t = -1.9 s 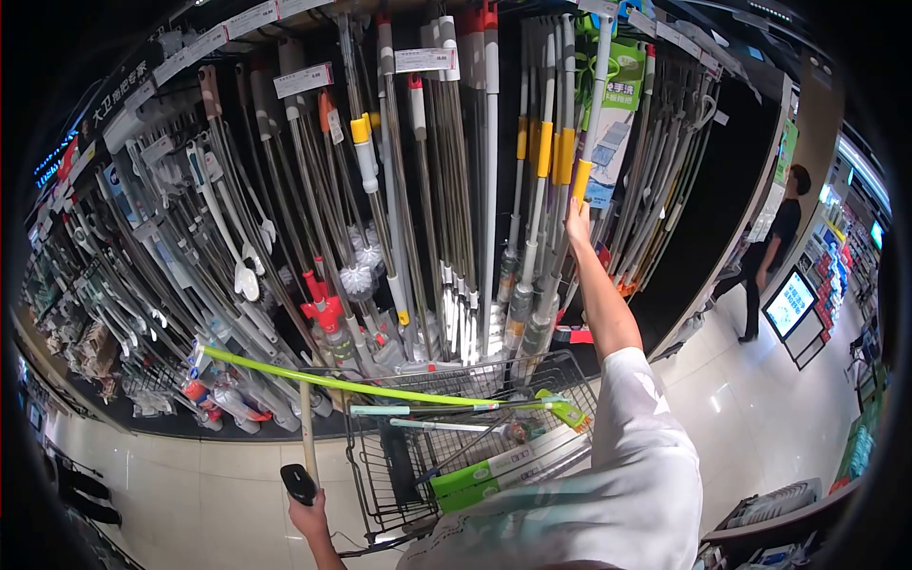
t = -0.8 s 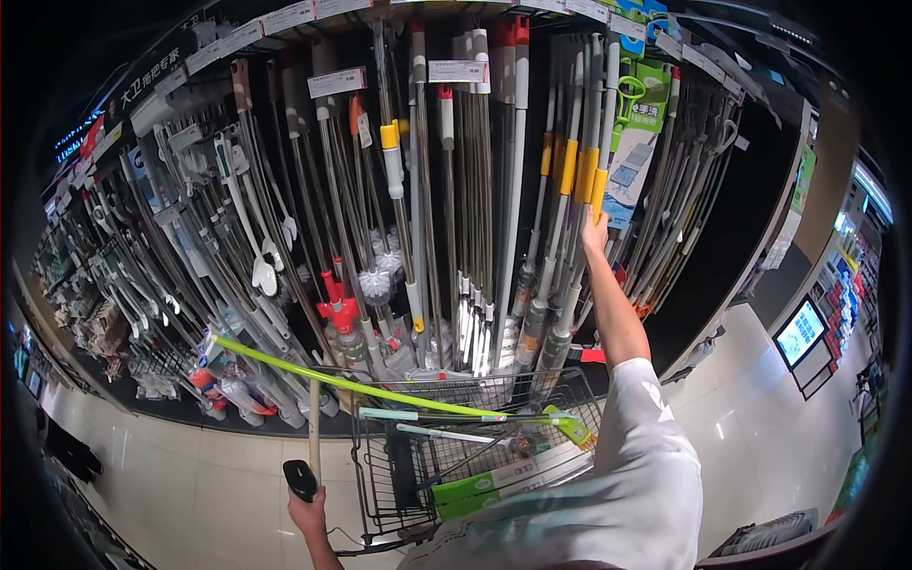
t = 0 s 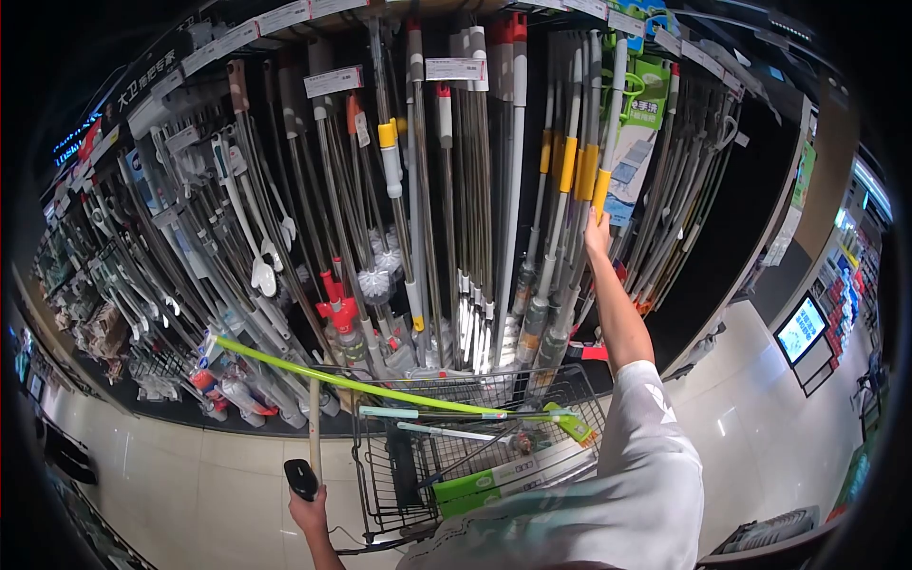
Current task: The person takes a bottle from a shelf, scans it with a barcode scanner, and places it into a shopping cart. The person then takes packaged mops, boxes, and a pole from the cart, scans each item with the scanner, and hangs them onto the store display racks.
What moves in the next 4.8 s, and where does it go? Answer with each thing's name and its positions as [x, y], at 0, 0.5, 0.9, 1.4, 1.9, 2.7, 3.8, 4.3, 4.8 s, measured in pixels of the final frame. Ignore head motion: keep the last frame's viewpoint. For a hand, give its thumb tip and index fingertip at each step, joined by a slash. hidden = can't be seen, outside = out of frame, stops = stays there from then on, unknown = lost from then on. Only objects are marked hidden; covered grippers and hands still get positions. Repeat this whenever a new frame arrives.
black barcode scanner: [301, 477] [301, 479] [302, 479] [307, 486] [302, 496] [285, 504] [224, 488] [192, 478] [169, 456]
wire shopping cart: [467, 445] [467, 443] [474, 441] [479, 446] [489, 447] [458, 463] [361, 447] [320, 444] [283, 443]
gray mop with yellow grip: [597, 214] [582, 203] [596, 240] stops
left hand: [323, 489]/[303, 483] [323, 488]/[304, 481] [323, 488]/[301, 482] [331, 497]/[312, 493] [331, 502]/[301, 497] [315, 512]/[291, 514] [248, 493]/[229, 494] [213, 486]/[196, 485] [187, 465]/[172, 464]
right hand: [593, 206]/[596, 209] [574, 198]/[581, 201] [581, 328]/[586, 321] [597, 442]/[613, 431] [596, 443]/[608, 431] [571, 449]/[585, 439] [495, 436]/[502, 433] [453, 442]/[461, 439] [412, 453]/[425, 445]

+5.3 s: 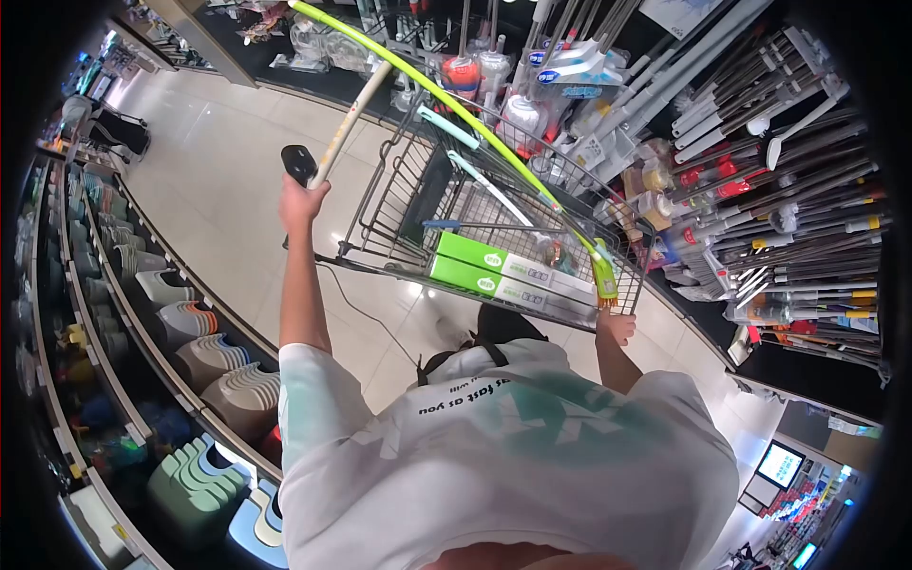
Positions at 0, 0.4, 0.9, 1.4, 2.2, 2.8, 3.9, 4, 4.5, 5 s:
black barcode scanner: [298, 164] [250, 154] [193, 147] [172, 133] [169, 136] [175, 137] [228, 120] [235, 116] [297, 118] [394, 147]
wire shopping cart: [499, 221] [444, 196] [359, 158] [314, 140] [280, 174] [295, 209] [413, 267] [427, 264] [532, 280] [606, 325]
left hand: [327, 184]/[296, 178] [274, 171]/[250, 169] [211, 156]/[196, 153] [185, 142]/[175, 138] [177, 147]/[176, 138] [187, 151]/[181, 136] [242, 146]/[229, 122] [249, 141]/[236, 118] [317, 145]/[309, 121] [419, 183]/[405, 149]
right hand: [606, 307]/[630, 318] [571, 290]/[596, 299] [496, 254]/[528, 260] [433, 234]/[466, 241] [365, 274]/[387, 286] [401, 324]/[427, 344] [401, 345]/[421, 343] [415, 346]/[435, 346] [512, 363]/[524, 367] [588, 397]/[592, 396]

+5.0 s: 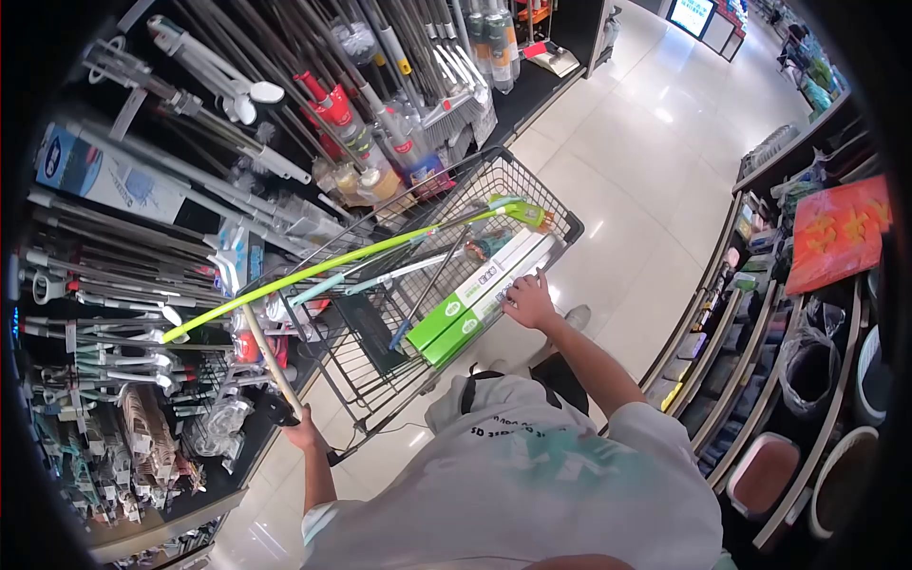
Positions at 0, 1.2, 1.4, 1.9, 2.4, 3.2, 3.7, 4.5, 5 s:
black barcode scanner: [282, 413] [382, 245] [408, 220] [471, 153] [534, 98] [576, 60] [562, 58] stops
wire shopping cart: [435, 285] [568, 142] [584, 121] [616, 92] [632, 62] [647, 41] [630, 32] [614, 39] [611, 39]
green and white flat mop box: [470, 292] [470, 292] [470, 292] [470, 292] [470, 292] [470, 292] [470, 292] [623, 73] [620, 74]
left hand: [306, 405]/[286, 406] [417, 244]/[387, 251] [440, 218]/[411, 225] [500, 154]/[475, 156] [557, 102]/[532, 102] [587, 64]/[571, 65] [577, 62]/[564, 67] stops
right hand: [504, 304]/[511, 297] [614, 176]/[616, 178] [628, 163]/[629, 164] [653, 131]/[651, 132] [669, 99]/[668, 100] [674, 67]/[672, 68] [661, 61]/[661, 63] [623, 77]/[611, 71] [622, 80]/[606, 74]

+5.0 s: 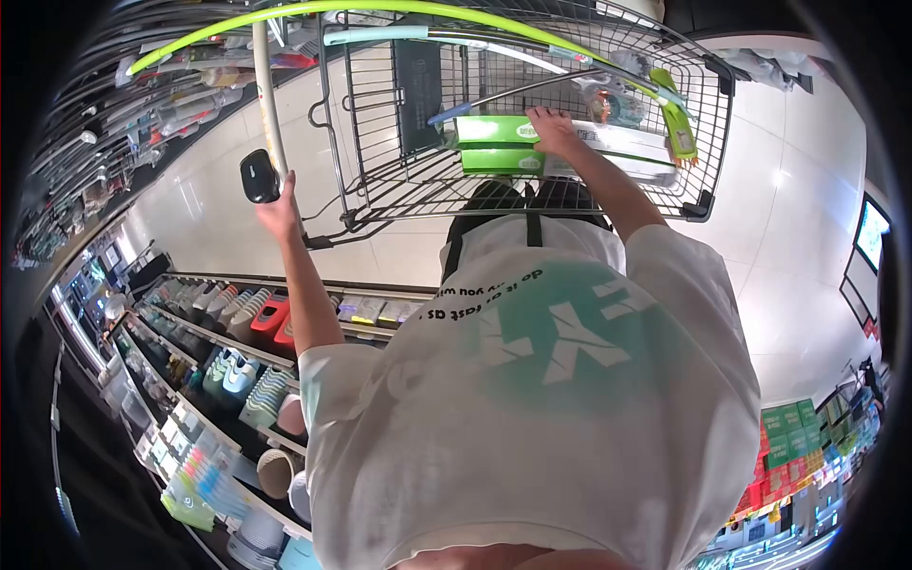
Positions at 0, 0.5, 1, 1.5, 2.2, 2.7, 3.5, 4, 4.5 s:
black barcode scanner: [259, 177] [259, 181] [254, 186] [354, 265] [402, 284] [246, 217] [257, 206] stops
wire shopping cart: [520, 114] [506, 117] [472, 144] [366, 258] [366, 258] [366, 258] [401, 226] [398, 218] [391, 219]
green and white flat mop box: [556, 134] [552, 125] [683, 53] [738, 180] [721, 264] [792, 184] hidden hidden hidden
left hand: [292, 173]/[275, 172] [289, 177]/[272, 178] [287, 185]/[263, 186] [359, 292]/[349, 257] [391, 308]/[396, 288] [274, 233]/[255, 223] [293, 212]/[265, 211] stops
right hand: [539, 143]/[530, 113] [567, 162]/[559, 120] [711, 106]/[714, 64] unknown

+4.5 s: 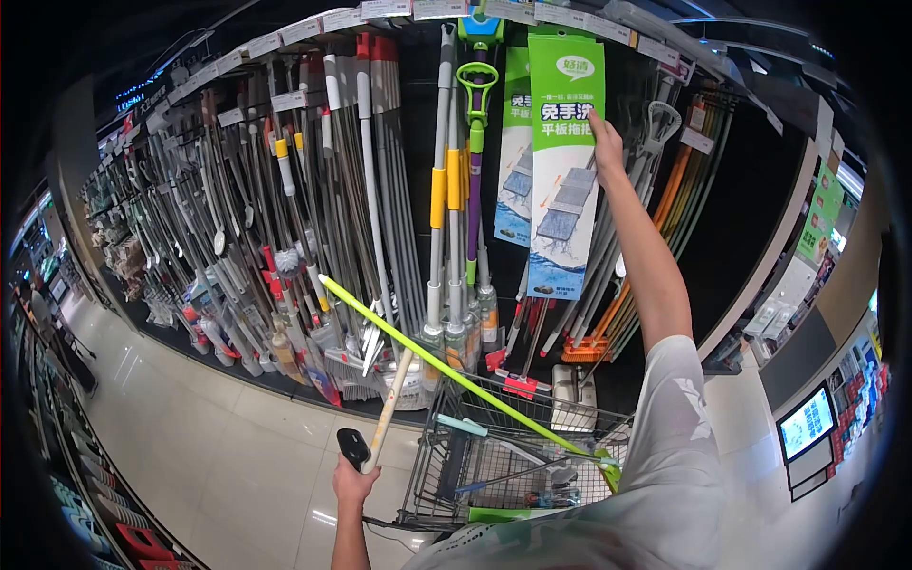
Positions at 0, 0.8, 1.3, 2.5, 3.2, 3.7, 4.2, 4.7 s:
black barcode scanner: [353, 447] [353, 449] [355, 451] [358, 460] [350, 462] [351, 465] [318, 433] [283, 416]
wire shopping cart: [510, 459] [509, 448] [512, 452] [544, 456] [529, 469] [540, 477] [499, 440] [451, 427]
green and white flat mop box: [564, 168] [535, 161] [627, 229] stops
left hand: [379, 469]/[352, 457] [380, 470]/[354, 457] [380, 470]/[355, 456] [383, 479]/[360, 466] [380, 483]/[349, 477] [382, 484]/[348, 477] [347, 453]/[319, 445] [307, 435]/[285, 427]
right hand: [591, 112]/[583, 121] [557, 95]/[555, 110] [579, 283]/[574, 278] [600, 495]/[602, 500] [596, 494]/[599, 498] [594, 496]/[597, 499] [563, 481]/[568, 488] [526, 481]/[532, 487]

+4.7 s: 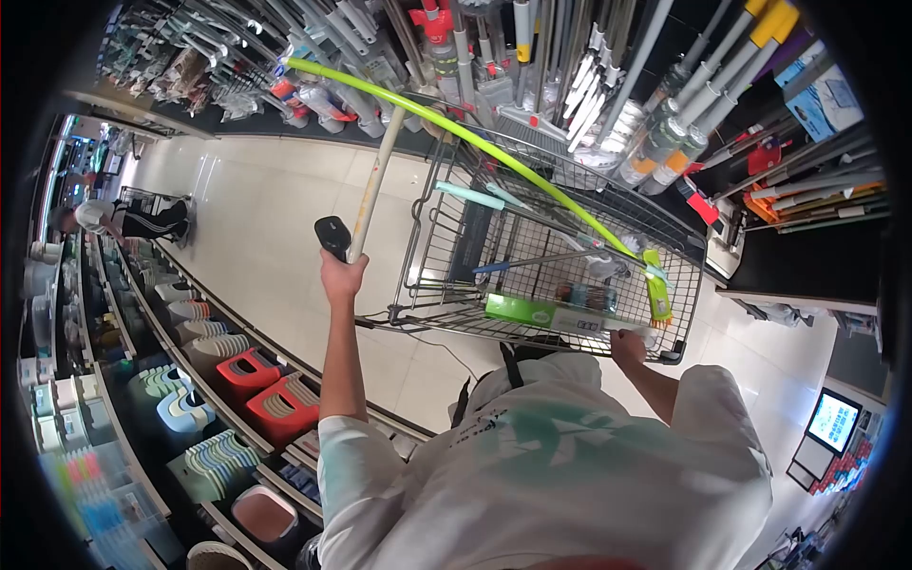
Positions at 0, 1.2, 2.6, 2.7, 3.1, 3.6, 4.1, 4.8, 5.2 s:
black barcode scanner: [333, 237] [270, 224] [250, 223] [252, 229] [275, 252] [300, 264] [333, 266] [390, 280] [412, 291]
wire shopping cart: [549, 256] [451, 251] [415, 248] [421, 254] [470, 296] [517, 327] [573, 324] [607, 317] [618, 316]
green and white flat mop box: [561, 318] [561, 318] [561, 318] [561, 318] [561, 318] [561, 318] [561, 318] [561, 318] [618, 355]
left hand: [364, 257]/[336, 249] [294, 241]/[273, 235] [271, 237]/[254, 231] [273, 242]/[255, 237] [301, 268]/[277, 261] [326, 281]/[305, 273] [362, 285]/[337, 267] [420, 299]/[404, 296] [440, 311]/[424, 311]
right hand: [613, 333]/[616, 339] [534, 320]/[541, 325] [496, 314]/[503, 323] [504, 317]/[510, 324] [545, 347]/[551, 350] [577, 371]/[579, 375] [622, 372]/[622, 378] [644, 382]/[653, 375] [634, 373]/[642, 345]

